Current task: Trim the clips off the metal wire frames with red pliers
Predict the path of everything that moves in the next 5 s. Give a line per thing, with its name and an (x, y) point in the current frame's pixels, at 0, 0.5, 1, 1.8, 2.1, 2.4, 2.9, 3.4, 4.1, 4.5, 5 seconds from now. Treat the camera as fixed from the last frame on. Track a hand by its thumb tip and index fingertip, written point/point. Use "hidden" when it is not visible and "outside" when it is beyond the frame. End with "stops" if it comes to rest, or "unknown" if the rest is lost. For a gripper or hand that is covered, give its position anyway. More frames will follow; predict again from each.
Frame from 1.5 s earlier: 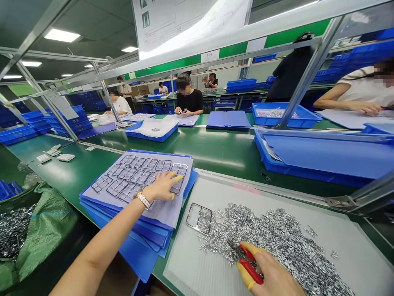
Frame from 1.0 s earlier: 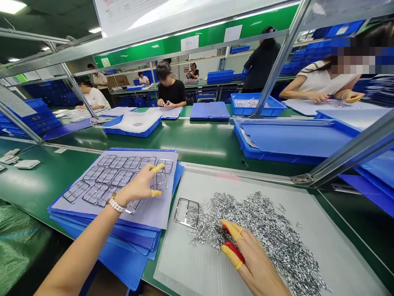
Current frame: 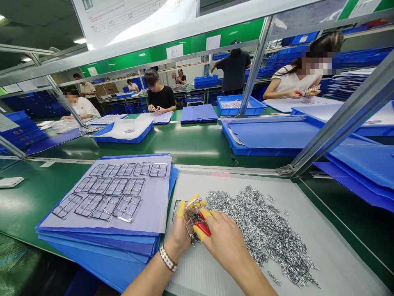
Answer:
red-handled pliers: (201, 224) (202, 224) (201, 223) (200, 223) (199, 222) (199, 223) (209, 219) (207, 217) (211, 225) (209, 225) (203, 230)
right hand: (202, 225)/(200, 215) (202, 224)/(201, 214) (202, 225)/(201, 215) (203, 221)/(202, 215) (203, 222)/(202, 216) (203, 223)/(203, 217) (210, 219)/(211, 210) (209, 217)/(211, 213) (212, 225)/(216, 222) (215, 227)/(215, 223) (204, 230)/(206, 224)

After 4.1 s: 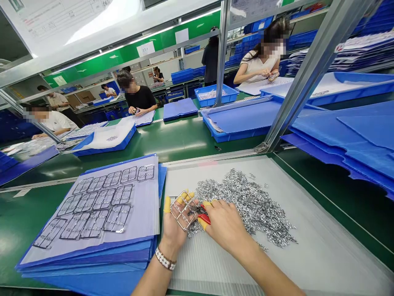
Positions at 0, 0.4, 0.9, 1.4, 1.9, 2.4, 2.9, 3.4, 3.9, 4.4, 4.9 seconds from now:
red-handled pliers: (202, 215) (200, 215) (195, 221) (198, 219) (209, 200) (190, 241) (192, 218) (193, 217) (199, 214) (199, 210) (204, 218)
metal wire frame: (184, 210) (183, 210) (181, 208) (179, 208) (198, 189) (183, 214) (184, 215) (184, 216) (184, 216) (186, 216) (184, 214)
left hand: (171, 196)/(187, 191) (170, 196)/(185, 191) (167, 194)/(182, 189) (166, 196)/(180, 190) (189, 214)/(174, 188) (170, 195)/(184, 188) (173, 198)/(186, 190) (172, 197)/(185, 189) (174, 198)/(187, 193) (174, 199)/(189, 194) (170, 196)/(186, 193)
right hand: (202, 214)/(206, 210) (206, 216)/(206, 212) (196, 221)/(197, 215) (199, 221)/(198, 215) (201, 200)/(200, 192) (192, 238)/(180, 219) (191, 218)/(193, 212) (191, 218)/(194, 212) (199, 214)/(200, 208) (200, 211)/(203, 208) (204, 218)/(208, 216)

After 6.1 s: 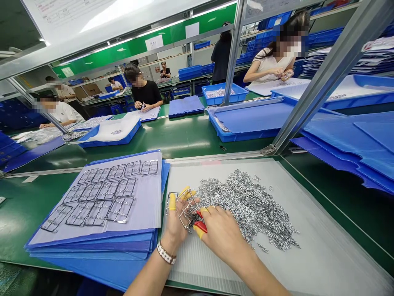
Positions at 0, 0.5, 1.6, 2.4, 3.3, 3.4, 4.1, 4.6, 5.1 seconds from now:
red-handled pliers: (199, 221) (222, 221) (227, 221) (214, 222) (199, 214) (199, 214) (207, 209) (204, 209) (212, 216)
metal wire frame: (188, 210) (200, 211) (176, 204) hidden hidden hidden hidden hidden hidden
metal wire frame: (150, 167) (150, 167) (150, 167) (175, 196) (188, 211) (188, 211) (190, 212) (192, 213) (189, 209)
left hand: (175, 191)/(189, 187) (194, 202)/(200, 190) (158, 180)/(160, 160) (158, 183)/(177, 176) (179, 196)/(189, 188) (181, 197)/(190, 188) (181, 196)/(194, 191) (182, 197)/(196, 192) (177, 192)/(192, 190)
right hand: (200, 222)/(202, 217) (219, 219)/(217, 211) (222, 222)/(217, 208) (210, 223)/(205, 207) (197, 216)/(196, 208) (198, 216)/(197, 211) (206, 210)/(208, 203) (205, 208)/(207, 203) (214, 218)/(214, 213)

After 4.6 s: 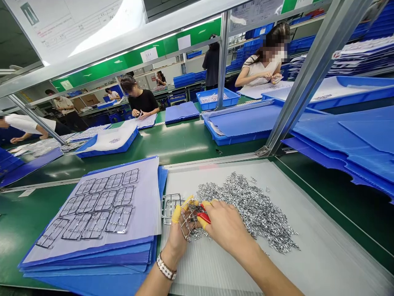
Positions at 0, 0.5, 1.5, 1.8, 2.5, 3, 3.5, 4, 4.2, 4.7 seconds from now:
red-handled pliers: (202, 215) (210, 222) (206, 221) (207, 224) (204, 228) (218, 205) (195, 237) (194, 222) (194, 222) (205, 216)
metal wire frame: (189, 220) (186, 216) (190, 216) (186, 214) (188, 214) (201, 196) (185, 213) (186, 218) (186, 218) (189, 219)
left hand: (179, 204)/(193, 198) (173, 199)/(189, 196) (178, 201)/(192, 196) (173, 199)/(188, 195) (175, 200)/(188, 195) (195, 223)/(179, 192) (169, 197)/(185, 190) (172, 200)/(188, 193) (173, 200)/(188, 194) (176, 200)/(193, 198)
right hand: (203, 214)/(205, 209) (212, 224)/(212, 218) (210, 222)/(210, 219) (209, 224)/(209, 220) (205, 229)/(201, 219) (207, 203)/(207, 195) (195, 237)/(187, 222) (194, 224)/(195, 217) (195, 223)/(195, 216) (206, 216)/(207, 210)

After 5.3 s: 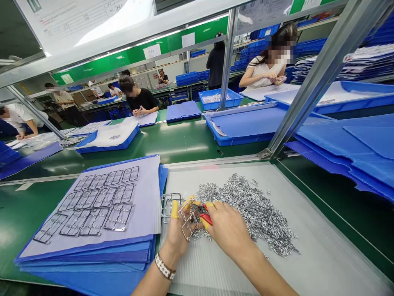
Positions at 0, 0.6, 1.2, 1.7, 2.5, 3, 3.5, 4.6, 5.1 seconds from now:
red-handled pliers: (204, 215) (208, 222) (205, 222) (202, 227) (220, 224) (222, 220) hidden (196, 225) (195, 225)
metal wire frame: (190, 219) (191, 217) (190, 216) (187, 214) (186, 208) (174, 201) stops
metal wire frame: (130, 174) (130, 174) (130, 174) (130, 174) (130, 174) (130, 174) (127, 170) (187, 220) (186, 221)
left hand: (177, 200)/(193, 198) (175, 199)/(192, 196) (174, 199)/(189, 195) (173, 196)/(188, 192) (180, 197)/(189, 187) (179, 196)/(176, 178) (138, 169)/(136, 162) (169, 201)/(187, 194) (172, 202)/(188, 195)
right hand: (210, 216)/(209, 212) (210, 222)/(212, 218) (213, 223)/(210, 218) (203, 228)/(203, 221) (218, 225)/(214, 214) (218, 226)/(213, 211) unknown

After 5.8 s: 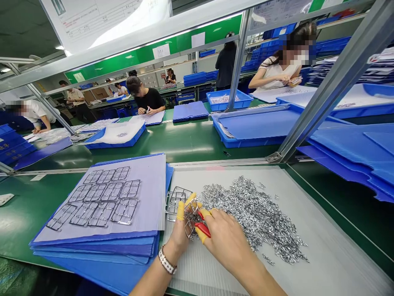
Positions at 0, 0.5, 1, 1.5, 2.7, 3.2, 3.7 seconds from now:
red-handled pliers: (201, 225) (211, 219) (209, 218) (211, 222) (204, 228) (214, 227) (215, 215)
metal wire frame: (191, 218) (193, 220) (195, 220) (191, 214) (190, 213) (188, 209) (207, 204)
left hand: (181, 200)/(195, 195) (182, 199)/(201, 199) (185, 201)/(201, 198) (176, 194)/(195, 193) (176, 195)/(193, 192) (178, 196)/(192, 191) (187, 202)/(183, 188)
right hand: (206, 226)/(202, 218) (212, 220)/(212, 213) (213, 219)/(213, 216) (213, 224)/(214, 219) (205, 229)/(206, 223) (212, 227)/(210, 221) (212, 212)/(207, 201)

